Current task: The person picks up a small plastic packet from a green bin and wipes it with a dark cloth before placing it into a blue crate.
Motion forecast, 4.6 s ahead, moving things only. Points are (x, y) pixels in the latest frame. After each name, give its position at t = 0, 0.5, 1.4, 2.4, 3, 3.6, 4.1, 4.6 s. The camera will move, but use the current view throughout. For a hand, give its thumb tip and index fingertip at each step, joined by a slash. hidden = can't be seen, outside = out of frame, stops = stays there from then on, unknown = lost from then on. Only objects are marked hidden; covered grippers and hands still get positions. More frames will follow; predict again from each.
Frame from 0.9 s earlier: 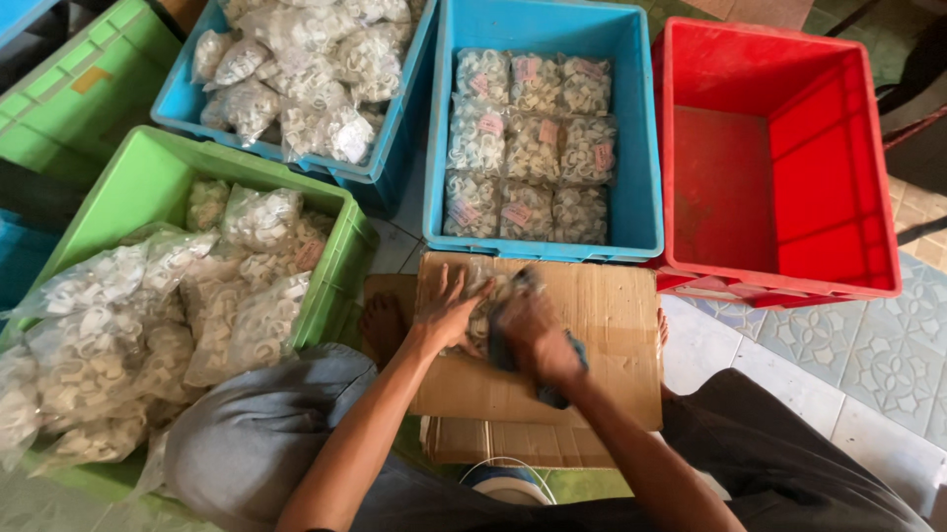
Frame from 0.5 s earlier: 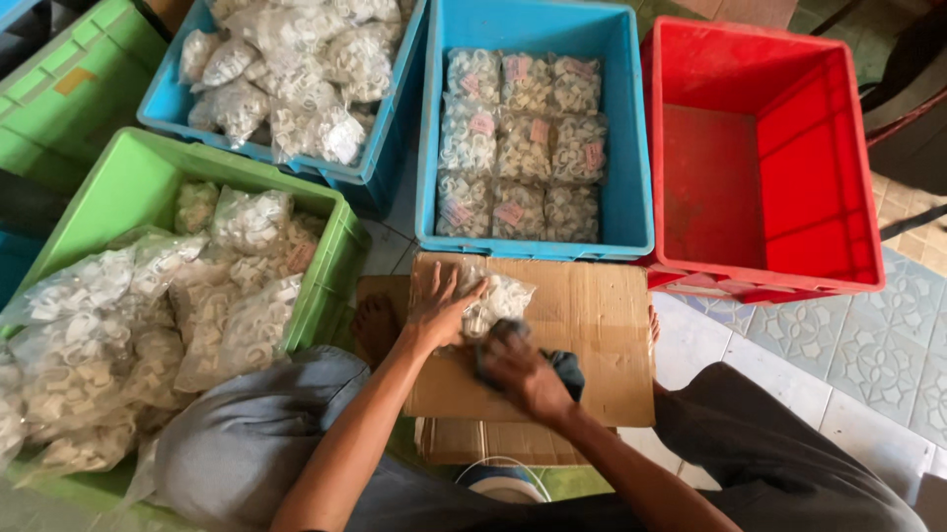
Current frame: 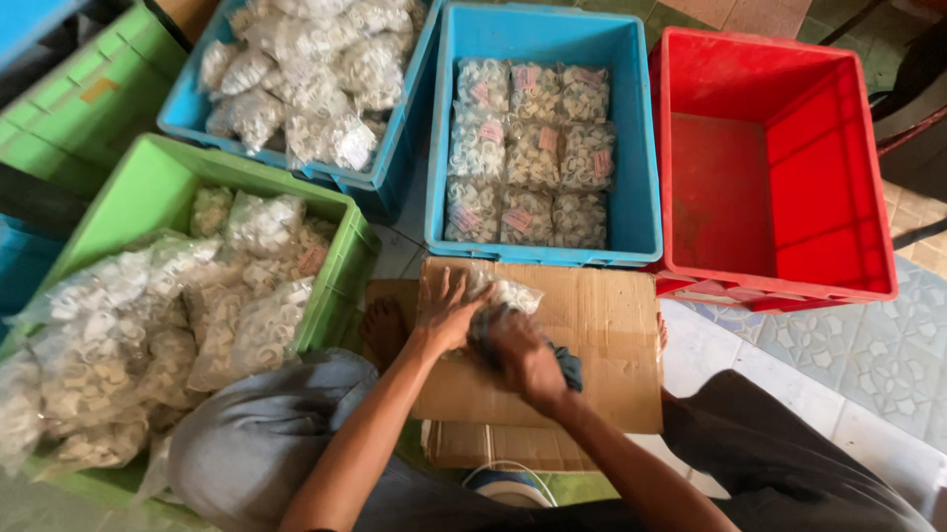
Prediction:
small clear plastic packet of white parts: (499, 306) (497, 302) (486, 328) (488, 332) (484, 342) (478, 339) (484, 338) (486, 343)
dark cloth: (530, 352) (526, 353) (525, 366) (531, 360) (542, 367) (558, 356) (567, 362) (572, 361)
left hand: (470, 359)/(504, 290) (472, 364)/(500, 292) (486, 376)/(502, 291) (481, 378)/(495, 303) (478, 373)/(464, 313) (468, 366)/(473, 305) (476, 383)/(478, 300) (475, 371)/(492, 310)
right hand: (501, 359)/(486, 337) (499, 362)/(480, 337) (516, 314)/(509, 296) (493, 300)/(497, 282) (521, 308)/(519, 300) (511, 331)/(488, 313) (504, 329)/(500, 307) (504, 308)/(508, 294)

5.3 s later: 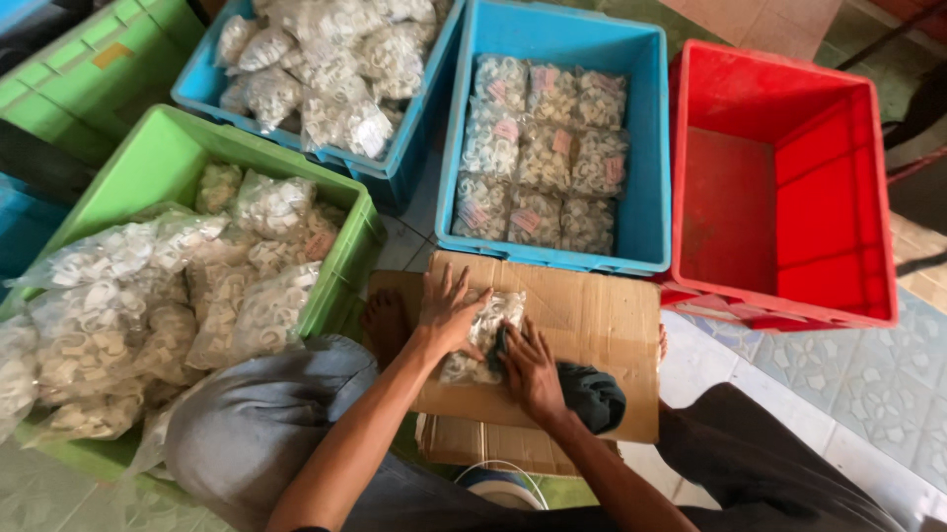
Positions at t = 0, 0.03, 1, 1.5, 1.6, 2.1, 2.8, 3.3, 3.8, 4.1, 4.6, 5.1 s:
small clear plastic packet of white parts: (482, 335) (482, 335) (485, 345) (484, 347) (481, 350) (499, 330) (498, 320) (495, 317) (506, 302) (527, 308) (527, 316) (530, 305)
dark cloth: (580, 390) (580, 387) (569, 363) (577, 397) (579, 389) (551, 371) (578, 387) (588, 374) stops
left hand: (485, 371)/(496, 296) (486, 370)/(495, 295) (483, 335)/(497, 308) (488, 377)/(507, 304) (494, 379)/(515, 308) (484, 324)/(476, 302) (496, 331)/(471, 292) (499, 307)/(459, 307) (512, 278)/(481, 284) (523, 278)/(497, 304) (476, 366)/(489, 298) (503, 369)/(509, 304)
right hand: (502, 360)/(504, 338) (503, 353)/(505, 331) (504, 296)/(508, 282) (498, 380)/(500, 347) (506, 344)/(512, 318) (515, 293)/(518, 279) (533, 360)/(539, 347) (489, 387)/(508, 325) (511, 344)/(516, 296) (515, 320)/(526, 300) (533, 336)/(580, 287) (532, 368)/(551, 291)

